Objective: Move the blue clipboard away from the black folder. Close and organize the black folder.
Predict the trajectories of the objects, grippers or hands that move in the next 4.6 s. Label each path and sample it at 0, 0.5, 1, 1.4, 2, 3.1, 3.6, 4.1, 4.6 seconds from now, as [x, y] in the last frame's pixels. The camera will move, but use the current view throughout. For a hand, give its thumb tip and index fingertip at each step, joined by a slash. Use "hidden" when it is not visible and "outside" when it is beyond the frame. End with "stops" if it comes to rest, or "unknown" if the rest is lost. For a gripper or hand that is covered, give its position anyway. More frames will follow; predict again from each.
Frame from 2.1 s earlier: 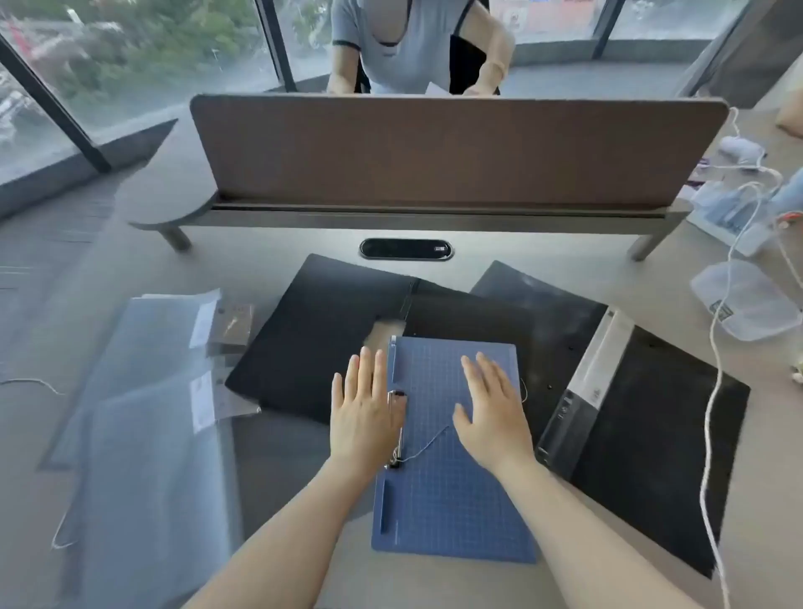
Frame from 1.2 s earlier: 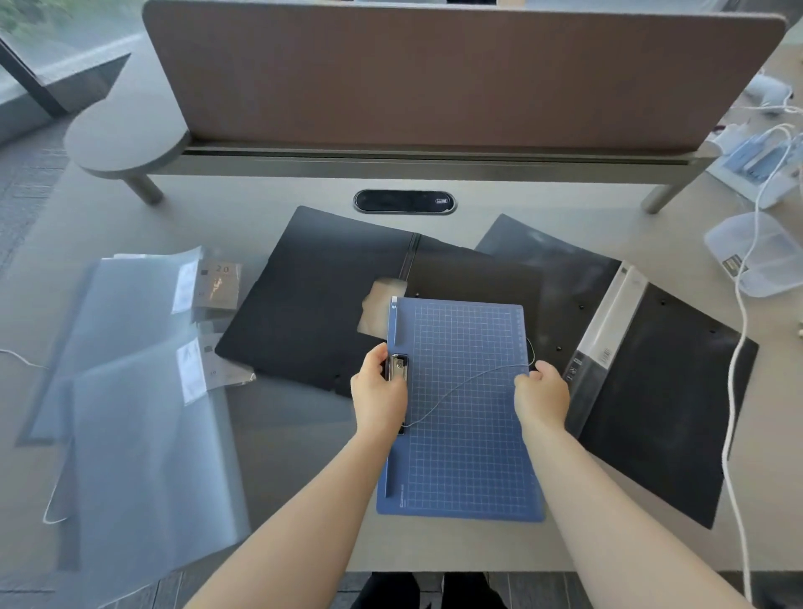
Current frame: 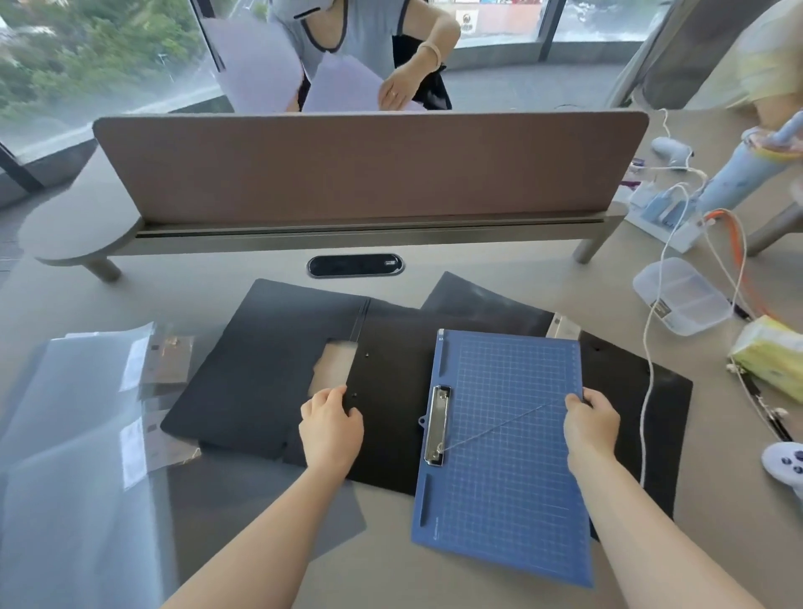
blue clipboard: [504, 450] [525, 443] stops
plain black folder: [351, 383] [351, 383] [351, 383] [351, 383] [367, 388] [364, 348] [373, 340] [464, 380] [528, 430]
left hand: [350, 407]/[342, 386] [365, 393]/[344, 378] [367, 389]/[345, 383] [356, 394]/[357, 408] [378, 391]/[355, 389] [330, 340]/[318, 343] [331, 346]/[313, 349] [404, 359]/[406, 351] [460, 416]/[472, 408]
right hand: [574, 395]/[568, 391] [580, 392]/[580, 392] [539, 377]/[543, 360] [447, 398]/[439, 381] [422, 428]/[416, 398] [407, 370]/[415, 363] [431, 365]/[428, 344] [533, 376]/[520, 374] [586, 421]/[584, 422]

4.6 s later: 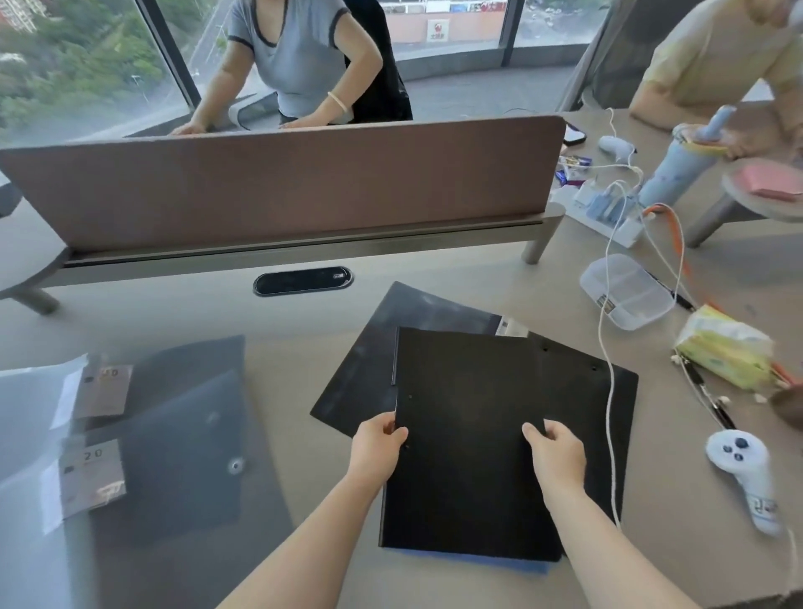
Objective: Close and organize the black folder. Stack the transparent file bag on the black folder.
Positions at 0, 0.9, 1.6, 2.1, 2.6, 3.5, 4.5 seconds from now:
plain black folder: [469, 439] [466, 450] [314, 464] [258, 504] [259, 505] [256, 478] [256, 478]
black binder with gray spine: [571, 396] [571, 396] [571, 396] [571, 396] [571, 396] [571, 396] [486, 409]
left hand: [401, 430]/[414, 421] [403, 428]/[383, 418] [245, 460]/[236, 451] [187, 512]/[183, 499] [187, 507]/[168, 502] [455, 414]/[440, 380] [484, 420]/[454, 369]
right hand: [527, 426]/[528, 427] [530, 434]/[539, 422] [378, 426]/[380, 413] [334, 469]/[337, 475] [321, 469]/[338, 449] [501, 371]/[507, 348] [508, 316]/[511, 314]

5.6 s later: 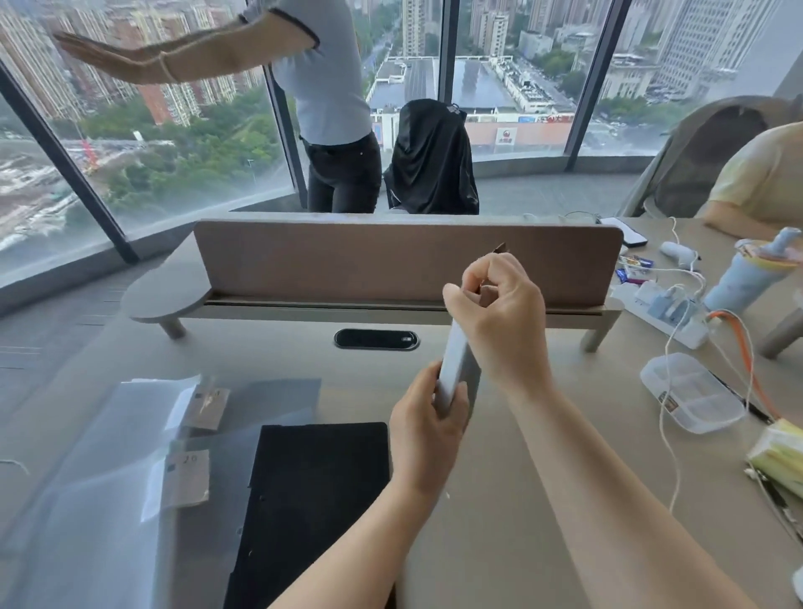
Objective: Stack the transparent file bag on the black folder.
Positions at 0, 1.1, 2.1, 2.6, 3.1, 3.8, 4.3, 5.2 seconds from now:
black binder with gray spine: [462, 358] [313, 511] [317, 531] [336, 534] [435, 517] [448, 518] [445, 508] [445, 508]
transparent file bag with string: [163, 534] [163, 534] [163, 534] [163, 534] [163, 534] [163, 534] [163, 534] [170, 571]
left hand: [459, 386]/[454, 389] [255, 457]/[263, 458] [247, 501]/[245, 519] [273, 501]/[281, 505] [368, 479]/[375, 482] [378, 482]/[384, 498] [278, 502]/[274, 488] [185, 561]/[137, 544]
right hand: [451, 287]/[465, 299] [378, 488]/[378, 472] [385, 507]/[378, 504] [407, 515]/[404, 517] [498, 501]/[494, 498] [503, 490]/[506, 478] [363, 479]/[356, 464] [309, 501]/[318, 488]

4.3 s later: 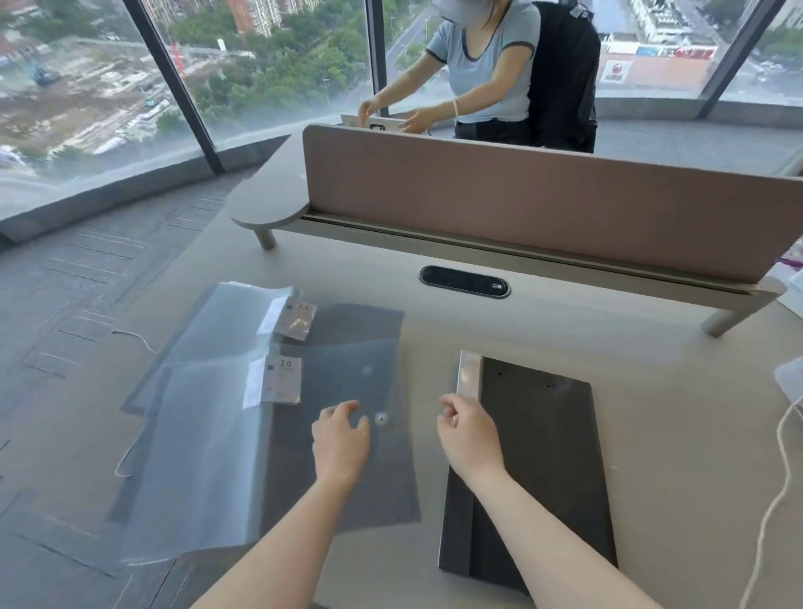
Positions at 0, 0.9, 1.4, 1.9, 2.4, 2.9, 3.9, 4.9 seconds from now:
transparent file bag with string: [263, 446] [265, 457] [262, 447] [317, 369] [354, 356] [444, 371] [510, 463] [510, 464]
left hand: [362, 420]/[357, 406] [275, 452]/[235, 427] [265, 437]/[231, 427] [237, 382]/[234, 368] [276, 371]/[279, 344] [382, 359]/[382, 347] [466, 442]/[449, 434] [533, 498]/[539, 442]
right hand: [447, 418]/[439, 402] [387, 425]/[396, 416] [397, 402]/[382, 386] [402, 358]/[392, 339] [438, 342]/[433, 326] [524, 364]/[509, 362] [579, 465]/[597, 492] [614, 489]/[612, 491]

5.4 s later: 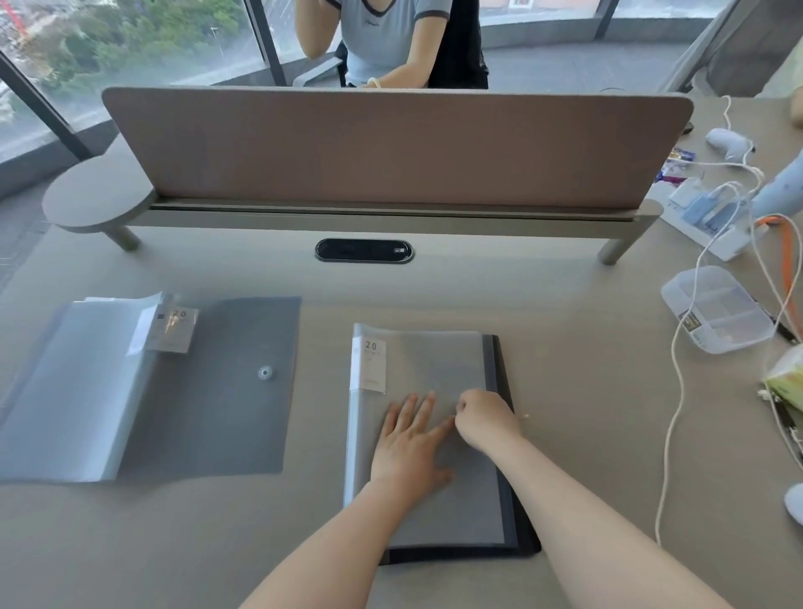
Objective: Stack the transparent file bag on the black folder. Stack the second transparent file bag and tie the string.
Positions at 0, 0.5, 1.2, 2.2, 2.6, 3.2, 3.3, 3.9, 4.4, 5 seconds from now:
black binder with gray spine: [449, 442] [449, 442] [449, 442] [449, 437] [436, 438] [404, 436] [405, 421] stops
transparent file bag with string: [427, 436] [426, 436] [426, 438] [439, 440] [430, 440] [397, 429] [400, 413] stops
left hand: [450, 466]/[455, 407] [452, 468]/[452, 409] [450, 466]/[452, 413] [382, 454]/[383, 445] [370, 452]/[373, 438] [337, 432]/[341, 419] [326, 430]/[309, 412] [215, 439]/[194, 409] [205, 450]/[201, 410] [191, 438]/[189, 407]
right hand: [468, 410]/[462, 418] [485, 443]/[491, 464] [475, 399]/[478, 416] [523, 439]/[514, 450] [518, 441]/[516, 445] [487, 436]/[480, 440] [477, 420]/[464, 423] [286, 415]/[283, 402] [277, 403]/[272, 405] [275, 395]/[270, 379]

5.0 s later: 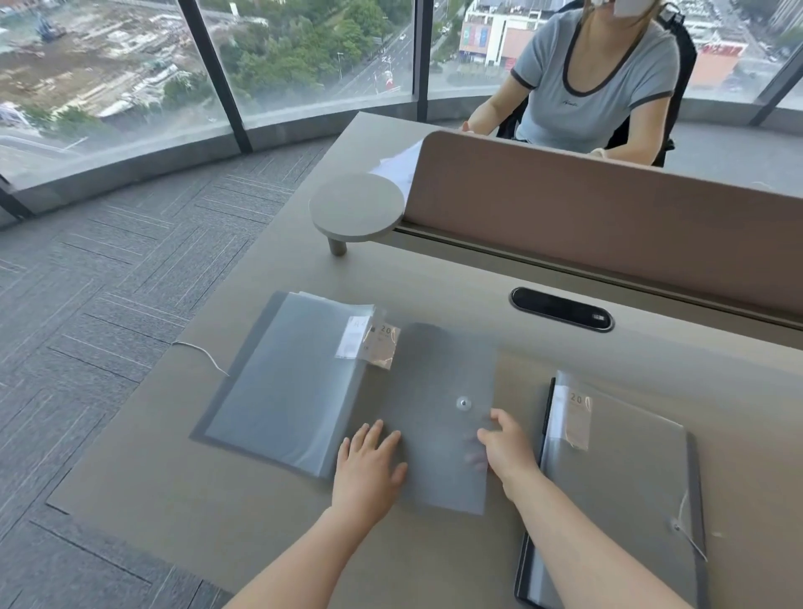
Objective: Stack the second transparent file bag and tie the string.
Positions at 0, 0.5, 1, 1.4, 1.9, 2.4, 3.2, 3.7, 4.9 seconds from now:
transparent file bag with string: [358, 399] [398, 363] [406, 344] [411, 385] [400, 442] stops
left hand: [402, 458]/[395, 424] [348, 375]/[316, 355] [348, 366]/[345, 340] [360, 406]/[358, 385] [354, 451]/[348, 444] [366, 461]/[349, 417] [422, 477]/[422, 425] [422, 473]/[413, 423] [357, 433]/[320, 414]
right hand: [485, 439]/[478, 420] [495, 395]/[486, 377] [488, 385]/[482, 363] [478, 411]/[482, 381] [472, 452]/[470, 426] [476, 455]/[492, 464] [436, 414]/[433, 426] [462, 451]/[464, 464] [480, 445]/[474, 448]

